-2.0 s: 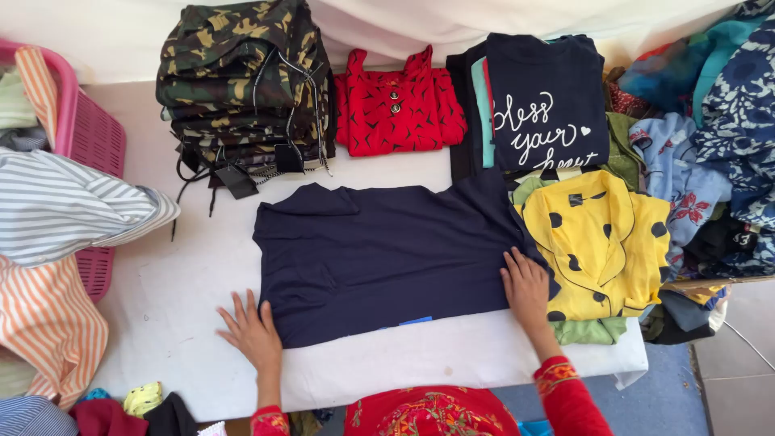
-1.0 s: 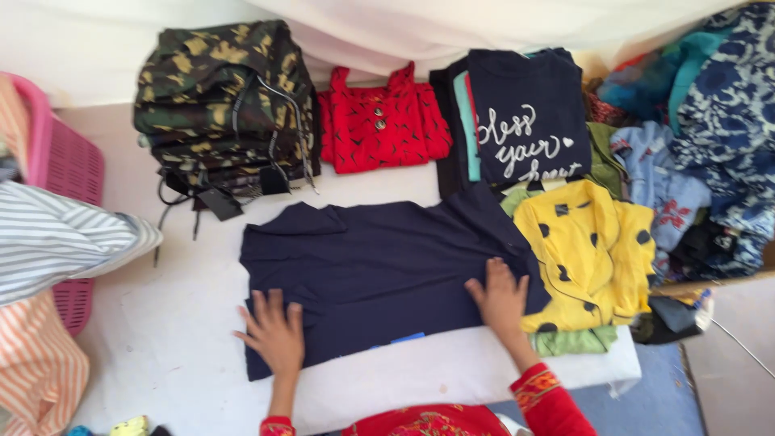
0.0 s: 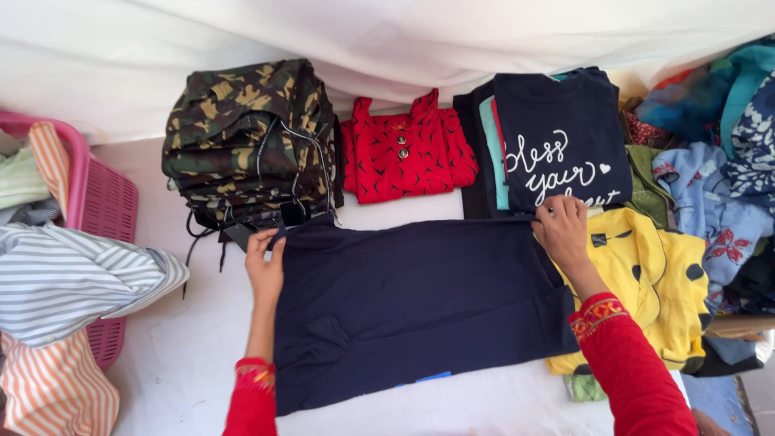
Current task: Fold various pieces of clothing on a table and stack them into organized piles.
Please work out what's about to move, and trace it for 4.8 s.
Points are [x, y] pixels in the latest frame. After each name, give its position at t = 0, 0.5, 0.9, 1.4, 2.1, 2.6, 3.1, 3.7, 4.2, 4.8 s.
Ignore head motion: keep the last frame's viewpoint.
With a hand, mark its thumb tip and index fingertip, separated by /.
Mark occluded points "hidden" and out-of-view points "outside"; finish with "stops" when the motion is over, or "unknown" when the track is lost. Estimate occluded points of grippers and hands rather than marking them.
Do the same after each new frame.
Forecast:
navy T-shirt with blue lettering: [418, 305] [418, 327] [409, 328] [407, 318] [421, 327] [418, 328] [409, 326] [412, 311] stops
left hand: [277, 239]/[270, 233] [292, 376]/[296, 364] [275, 278]/[264, 263] [280, 272]/[275, 270] [308, 322]/[303, 318] [310, 301]/[308, 291] [292, 296]/[275, 261] [285, 271]/[248, 259] [309, 300]/[289, 292] [267, 350]/[243, 349]
right hand: [536, 221]/[541, 214] [541, 318]/[562, 306] [517, 253]/[525, 237] [536, 246]/[555, 239] [544, 265]/[539, 257] [492, 274]/[496, 251] [498, 264]/[493, 241] [501, 256]/[514, 229] [440, 299]/[435, 284] [359, 374]/[356, 349]

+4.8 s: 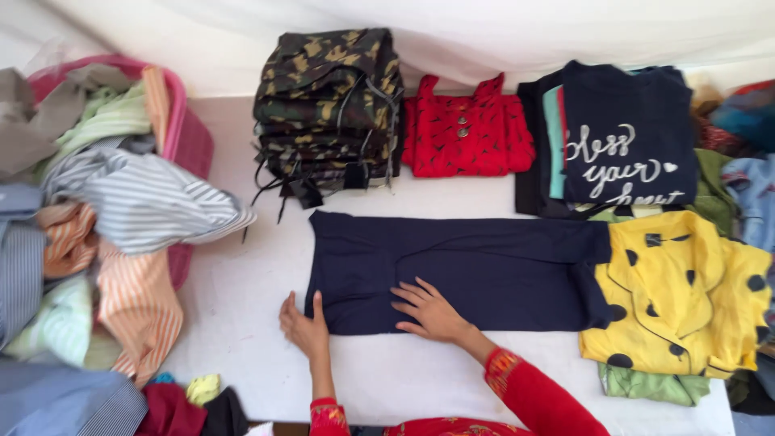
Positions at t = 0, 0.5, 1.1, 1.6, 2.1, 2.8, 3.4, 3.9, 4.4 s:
navy T-shirt with blue lettering: [458, 274] [443, 263] [438, 266] [437, 267] [437, 266] [432, 272] [427, 263] stops
left hand: [316, 293]/[293, 290] [494, 317]/[484, 281] [556, 276]/[537, 269] [576, 288]/[556, 265] [584, 306]/[593, 285] [586, 305]/[592, 280] [515, 268]/[502, 259] [525, 213]/[515, 196] [552, 267]/[545, 260]
right hand: [399, 323]/[398, 301] [575, 284]/[602, 280] [562, 281]/[564, 274] [577, 254]/[584, 248] [564, 229]/[580, 215] [572, 231]/[581, 215] [589, 234]/[587, 239] [530, 314]/[536, 294] [575, 283]/[572, 275]

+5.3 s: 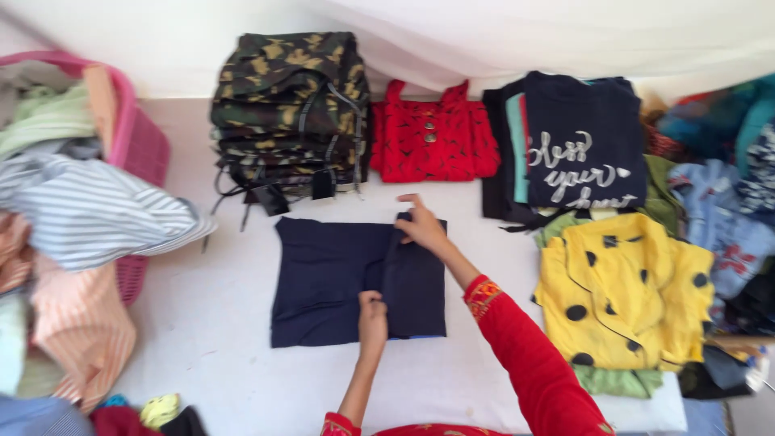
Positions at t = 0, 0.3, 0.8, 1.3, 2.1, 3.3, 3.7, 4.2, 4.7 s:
navy T-shirt with blue lettering: [357, 281] [336, 285] [330, 277] [330, 277] [339, 279] [422, 316] stops
left hand: [379, 303]/[378, 297] [309, 302]/[282, 299] [309, 303]/[285, 291] [302, 305]/[274, 292] [282, 292]/[240, 291] [385, 296]/[372, 266] [362, 281]/[322, 273] [364, 279]/[330, 267] [359, 285]/[348, 265]
right hand: [398, 223]/[400, 201] [300, 233]/[294, 226] [310, 265]/[301, 231] [358, 288]/[355, 248] [388, 354]/[376, 324] [387, 393]/[379, 351] [398, 399]/[386, 368] [400, 378]/[381, 364] [406, 391]/[384, 365]

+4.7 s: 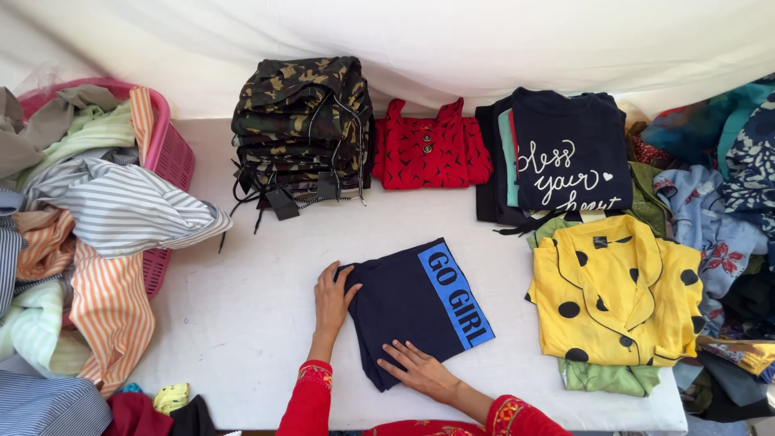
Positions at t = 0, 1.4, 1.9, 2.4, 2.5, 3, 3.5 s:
navy T-shirt with blue lettering: [417, 309] [437, 310] [505, 330] [562, 147] [569, 145] stops
left hand: [360, 284]/[349, 265] [367, 331]/[364, 312] [448, 311]/[440, 286] [548, 149]/[539, 111] [552, 192]/[550, 153] [520, 232]/[507, 196] [446, 366]/[440, 334]
right hand: [403, 385]/[381, 359] [505, 313]/[495, 295] [578, 302]/[573, 288] [591, 133]/[628, 115] [570, 148]/[597, 125] [544, 179]/[570, 156] [483, 370]/[469, 362]

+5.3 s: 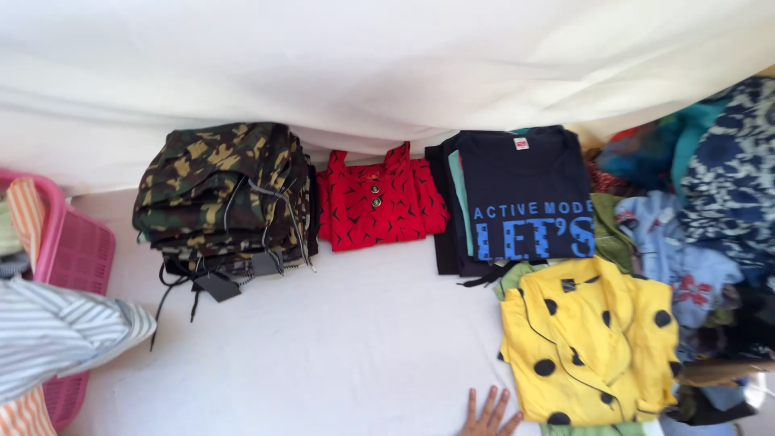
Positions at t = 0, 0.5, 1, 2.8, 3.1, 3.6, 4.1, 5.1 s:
black butterfly print T-shirt: hidden [428, 390] [332, 367] [334, 410] [334, 410] [382, 405] [407, 396] [362, 387]
left hand: [515, 426]/[524, 408] outside/[436, 412] [293, 434]/[285, 421] outside [302, 430]/[276, 388] [400, 430]/[397, 423] [345, 430]/[344, 408] [300, 403]/[295, 400]

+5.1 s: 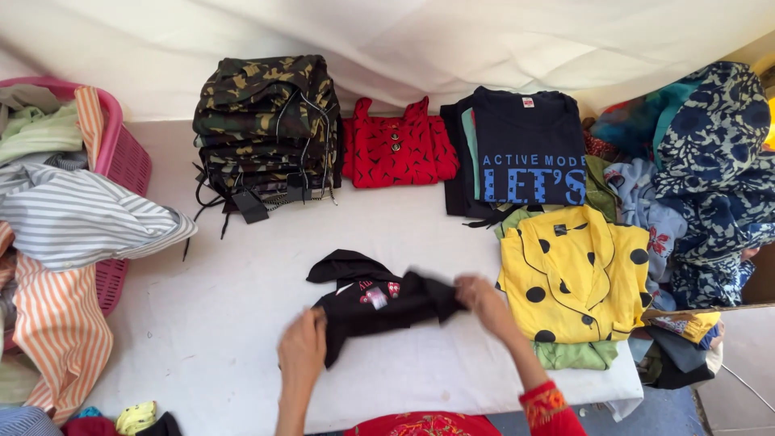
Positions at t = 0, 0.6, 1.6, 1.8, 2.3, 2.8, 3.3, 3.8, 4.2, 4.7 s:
black butterfly print T-shirt: [381, 300] [384, 259] [303, 385] [361, 336] [371, 261] [373, 255] [399, 299] [416, 281] [380, 240] [379, 202]
left hand: [321, 319]/[316, 316] [354, 365]/[358, 353] [300, 397]/[268, 377] [281, 304]/[257, 281] [325, 361]/[305, 343] [298, 328]/[296, 330] [344, 393]/[325, 375] [243, 367]/[255, 329] [270, 232]/[278, 217] [254, 306]/[265, 276]
right hand: [468, 292]/[460, 285] [508, 310]/[496, 280] [462, 421]/[422, 401] [513, 267]/[497, 266] [421, 363]/[426, 330] [406, 296]/[410, 289] [555, 299]/[552, 291] [580, 295]/[561, 263] [552, 204]/[538, 186] [558, 269]/[542, 256]

